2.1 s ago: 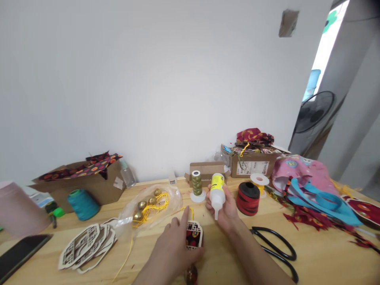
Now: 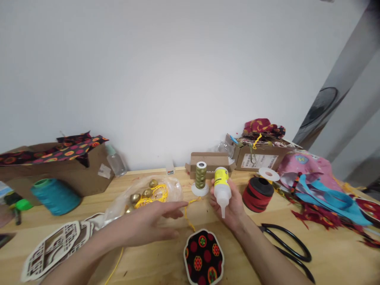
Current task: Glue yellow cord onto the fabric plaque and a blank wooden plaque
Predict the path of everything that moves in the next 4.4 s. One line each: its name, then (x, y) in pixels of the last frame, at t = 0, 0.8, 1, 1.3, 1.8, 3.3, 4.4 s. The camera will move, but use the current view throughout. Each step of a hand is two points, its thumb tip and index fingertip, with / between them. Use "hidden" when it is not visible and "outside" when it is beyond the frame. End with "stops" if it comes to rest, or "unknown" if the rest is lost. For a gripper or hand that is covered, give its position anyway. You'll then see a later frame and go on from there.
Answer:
left hand: (178, 232)/(189, 203) (152, 196)/(152, 201) (166, 180)/(166, 184) (205, 165)/(205, 163) (210, 170)/(215, 167) (176, 170)/(180, 168) (187, 217)/(184, 223)

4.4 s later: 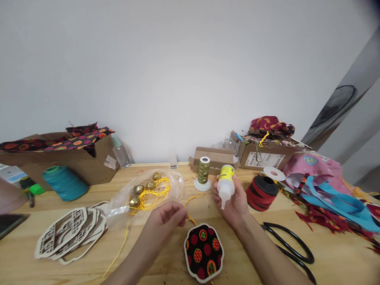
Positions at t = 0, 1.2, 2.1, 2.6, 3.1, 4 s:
glue bottle with yellow label: (226, 183) (225, 189) (237, 218) (236, 218) (233, 218) hidden
left hand: (189, 210)/(187, 216) (184, 206)/(186, 219) (186, 209)/(189, 225) (179, 200)/(183, 215) (189, 210)/(196, 225) (191, 215)/(197, 231)
right hand: (230, 174)/(222, 177) (227, 186)/(222, 182) (221, 219)/(233, 219) (220, 218)/(230, 219) (218, 222)/(228, 219) unknown

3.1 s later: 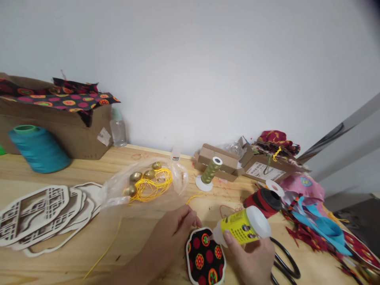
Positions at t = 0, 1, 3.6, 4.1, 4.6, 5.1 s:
glue bottle with yellow label: (240, 227) hidden hidden (256, 207) (262, 208) (263, 208)
left hand: (196, 211)/(201, 228) (197, 217)/(199, 234) (202, 225)/(202, 240) (208, 237)/(212, 241) (208, 236)/(213, 238) (199, 248)/(211, 232)

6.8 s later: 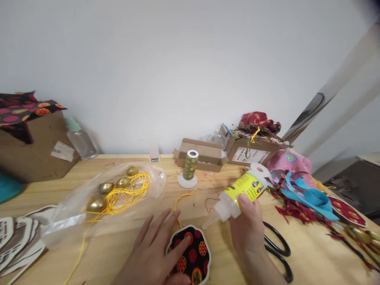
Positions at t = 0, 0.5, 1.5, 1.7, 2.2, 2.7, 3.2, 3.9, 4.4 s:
glue bottle with yellow label: (241, 194) (250, 194) (250, 191) (249, 192) (275, 216) (315, 252) outside (238, 226) (234, 230)
left hand: (185, 271)/(190, 237) (174, 215)/(179, 219) (181, 216)/(181, 230) (182, 218)/(184, 228) (157, 222)/(155, 227) (147, 250)/(145, 249) (150, 242)/(153, 247) outside outside
right hand: (241, 194)/(237, 193) (254, 181)/(239, 183) (261, 178)/(242, 182) (261, 178)/(241, 182) (372, 237)/(315, 212) unknown

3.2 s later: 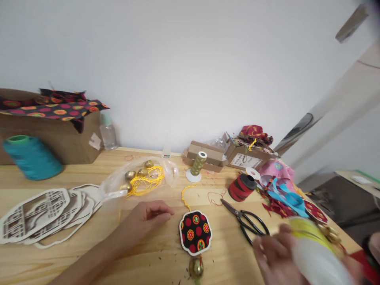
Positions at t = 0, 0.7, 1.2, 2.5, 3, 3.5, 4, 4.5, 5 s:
glue bottle with yellow label: (315, 253) (236, 208) (233, 210) (233, 213) (231, 212) (234, 212) (231, 213) (240, 197) (227, 204)
left hand: (171, 214)/(172, 219) (185, 247)/(182, 247) (184, 249)/(184, 249) (187, 250)/(188, 251) (185, 250)/(190, 251) (187, 248)/(190, 248) (187, 247)/(189, 248) (182, 249)/(191, 246) (184, 248)/(183, 249)
right hand: (341, 254)/(295, 233) (224, 210)/(231, 191) (220, 213)/(229, 194) (219, 215)/(228, 196) (219, 213)/(226, 192) (219, 212)/(228, 194) (219, 215)/(226, 197) (238, 194)/(236, 193) (216, 208)/(221, 202)

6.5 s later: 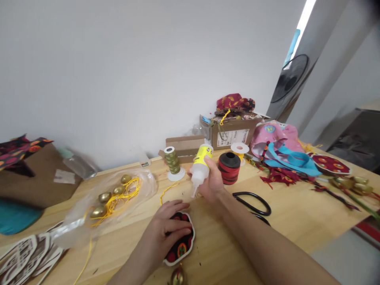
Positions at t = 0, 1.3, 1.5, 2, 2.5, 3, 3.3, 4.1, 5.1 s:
glue bottle with yellow label: (201, 165) (199, 166) (198, 166) (198, 167) (198, 166) (198, 166) (198, 167) (199, 167) (212, 159)
left hand: (190, 228)/(196, 227) (186, 243)/(189, 224) (187, 245)/(188, 221) (185, 247)/(187, 227) (184, 251)/(191, 225) (184, 249)/(192, 226) (178, 245)/(187, 222) (185, 252)/(193, 229) (114, 220)/(109, 239)
right hand: (205, 155)/(199, 159) (200, 157)/(196, 161) (200, 157)/(195, 161) (199, 157)/(195, 162) (199, 157)/(195, 162) (199, 157)/(195, 162) (200, 156)/(195, 161) (201, 156)/(196, 161) (217, 150)/(207, 154)

